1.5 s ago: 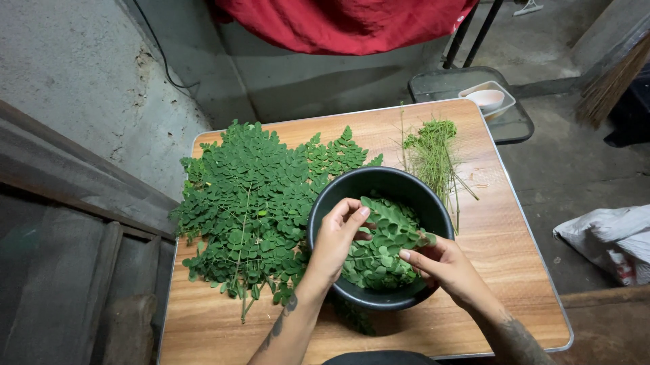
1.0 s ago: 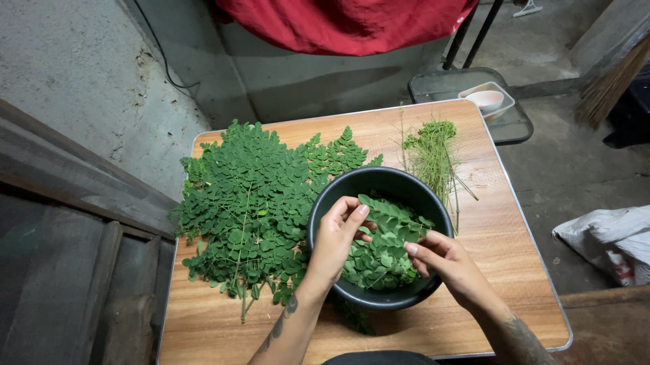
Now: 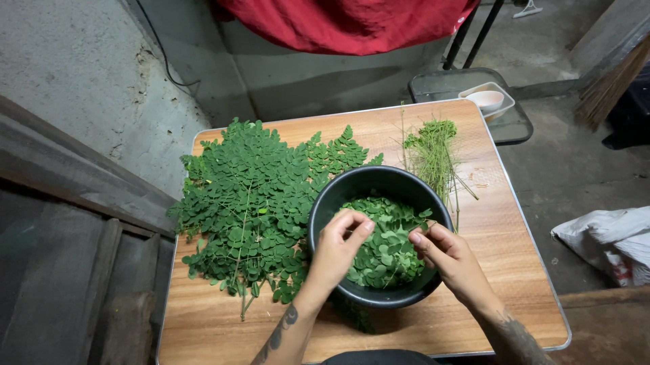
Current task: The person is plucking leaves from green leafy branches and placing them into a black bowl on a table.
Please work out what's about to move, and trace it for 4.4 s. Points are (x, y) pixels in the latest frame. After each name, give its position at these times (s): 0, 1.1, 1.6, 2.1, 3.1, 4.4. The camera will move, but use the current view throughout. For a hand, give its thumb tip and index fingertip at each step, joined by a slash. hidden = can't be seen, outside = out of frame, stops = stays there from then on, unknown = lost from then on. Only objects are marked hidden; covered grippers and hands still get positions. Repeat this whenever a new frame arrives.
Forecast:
left hand: (370, 224)/(369, 227) (383, 237)/(379, 237) (382, 238)/(378, 238) (385, 243)/(381, 241) (395, 255)/(394, 252) (376, 212)/(377, 215)
right hand: (416, 237)/(411, 242) (412, 234)/(409, 239) (412, 231)/(412, 240) (416, 230)/(410, 234) (424, 225)/(418, 228) (414, 241)/(412, 247)

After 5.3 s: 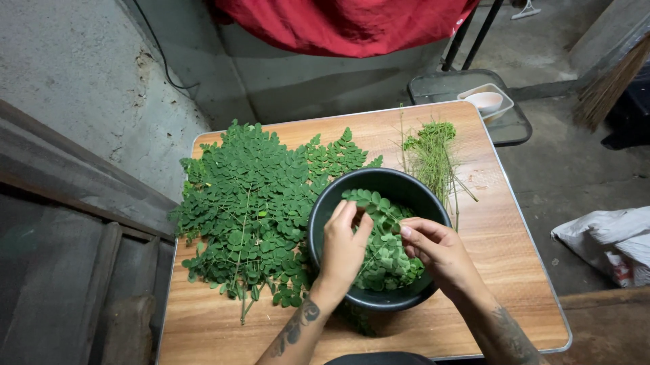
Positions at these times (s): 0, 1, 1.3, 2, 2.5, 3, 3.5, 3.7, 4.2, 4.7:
small green leafy sprig: (381, 213) (385, 211) (382, 211) (377, 215) (377, 215) (376, 225) (378, 222) (378, 222) (386, 227) (391, 232)
left hand: (370, 215)/(366, 210) (376, 223)/(370, 221) (384, 230)/(380, 223) (387, 228)/(384, 228) (384, 220)/(387, 213) (366, 207)/(371, 205) (387, 229)/(381, 204) (382, 227)/(376, 201) (381, 219)/(375, 194) (375, 213)/(371, 193)
right hand: (407, 232)/(398, 227) (419, 227)/(410, 227) (418, 227)/(408, 226) (405, 238)/(396, 243) (403, 239)/(396, 245) (400, 242)/(394, 250) (404, 241)/(397, 247) (407, 241)/(399, 246) (410, 241)/(402, 249) (413, 245)/(406, 253)

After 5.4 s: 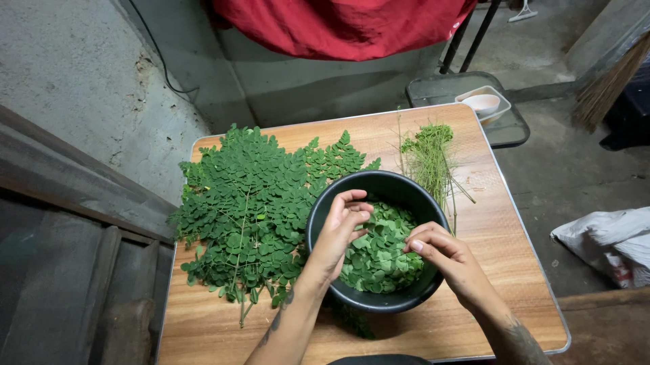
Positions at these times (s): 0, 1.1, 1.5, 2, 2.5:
left hand: (365, 214)/(363, 196) (358, 215)/(355, 197) (362, 220)/(357, 201) (367, 223)/(362, 200) (380, 228)/(370, 202)

